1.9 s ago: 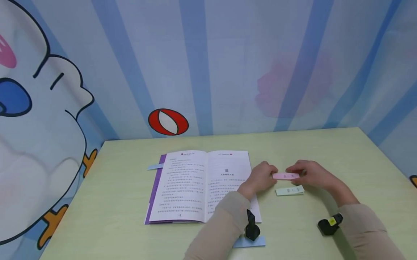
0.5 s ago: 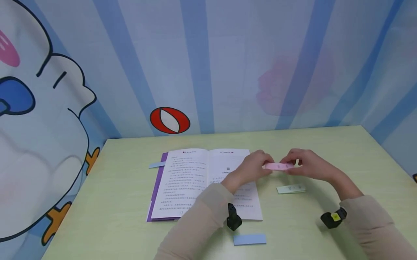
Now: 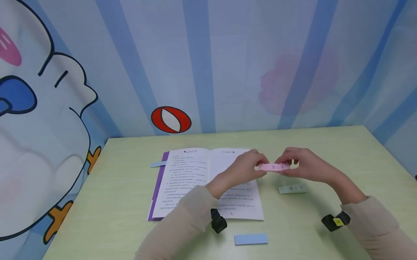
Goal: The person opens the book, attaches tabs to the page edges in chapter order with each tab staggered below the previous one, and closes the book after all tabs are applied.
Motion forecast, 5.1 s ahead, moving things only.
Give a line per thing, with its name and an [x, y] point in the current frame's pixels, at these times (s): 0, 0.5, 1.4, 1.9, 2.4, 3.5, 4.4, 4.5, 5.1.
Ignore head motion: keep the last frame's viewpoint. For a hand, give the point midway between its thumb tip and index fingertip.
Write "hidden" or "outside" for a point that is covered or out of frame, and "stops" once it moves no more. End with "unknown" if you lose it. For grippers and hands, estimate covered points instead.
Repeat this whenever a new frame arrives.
pink sticky tab pad: [274, 167] [270, 174] [261, 194] [258, 205] [257, 205] [252, 205] [250, 203] [250, 203] [252, 210]
single pink tab with handwriting: hidden hidden hidden hidden hidden hidden [253, 204] [253, 204] [256, 196]
left hand: [262, 166] [258, 173] [249, 193] [246, 202] [245, 202] [242, 200] [241, 199] [241, 199] [240, 206]
right hand: [271, 167] [268, 173] [260, 192] [256, 201] [256, 201] [259, 197] [257, 198] [257, 199] [266, 188]

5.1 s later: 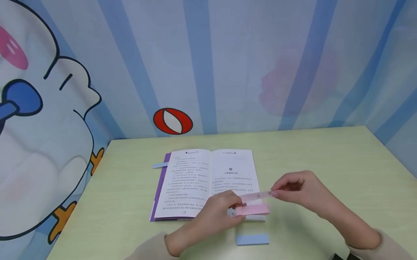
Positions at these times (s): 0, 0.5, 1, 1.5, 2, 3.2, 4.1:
pink sticky tab pad: [253, 210] [257, 241] [255, 255] stops
single pink tab with handwriting: [257, 196] [260, 190] [261, 185] [261, 182] [261, 176] [262, 169] [262, 171]
left hand: [241, 206] [246, 233] [244, 245] [239, 244] [241, 217] [245, 174] [249, 175]
right hand: [267, 188] [269, 183] [267, 179] [268, 176] [268, 172] [265, 163] [264, 165]

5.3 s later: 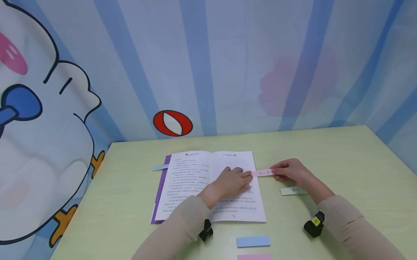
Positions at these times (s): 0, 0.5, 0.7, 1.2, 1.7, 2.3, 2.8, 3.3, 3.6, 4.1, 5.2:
left hand: [248, 176] [252, 175] [252, 173] [247, 174] [248, 176] [239, 174] [232, 193] [231, 205] stops
right hand: [265, 166] [265, 166] [265, 166] [266, 167] [265, 166] [269, 164] [262, 175] [257, 185] stops

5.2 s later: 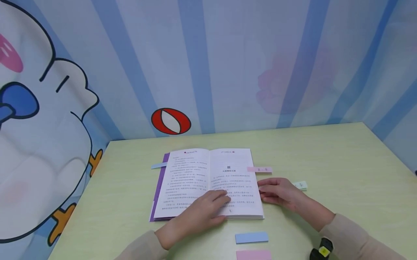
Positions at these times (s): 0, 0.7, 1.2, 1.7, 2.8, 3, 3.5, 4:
single pink tab with handwriting: [260, 170] [260, 165] [259, 160] [255, 153] [246, 148] [242, 148] [228, 142] [198, 145]
left hand: [227, 202] [229, 202] [236, 201] [243, 188] [241, 171] [238, 172] [223, 173] [206, 175]
right hand: [254, 182] [252, 179] [250, 175] [246, 169] [240, 164] [238, 163] [224, 167] [214, 177]

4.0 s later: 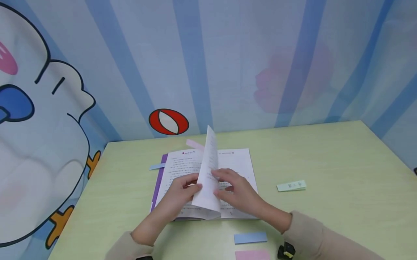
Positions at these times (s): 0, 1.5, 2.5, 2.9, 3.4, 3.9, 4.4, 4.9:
single pink tab with handwriting: [195, 145] [159, 163] [158, 172] [155, 174] stops
left hand: [204, 176] [166, 186] [167, 189] [201, 190] [206, 184] [207, 176] [208, 166] [204, 161]
right hand: [212, 178] [203, 206] [200, 211] unknown

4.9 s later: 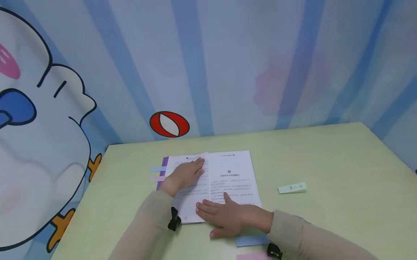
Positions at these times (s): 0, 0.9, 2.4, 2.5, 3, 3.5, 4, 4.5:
left hand: [204, 163] [210, 161] [216, 183] [217, 181] [226, 178] [239, 179] [253, 181] [262, 179]

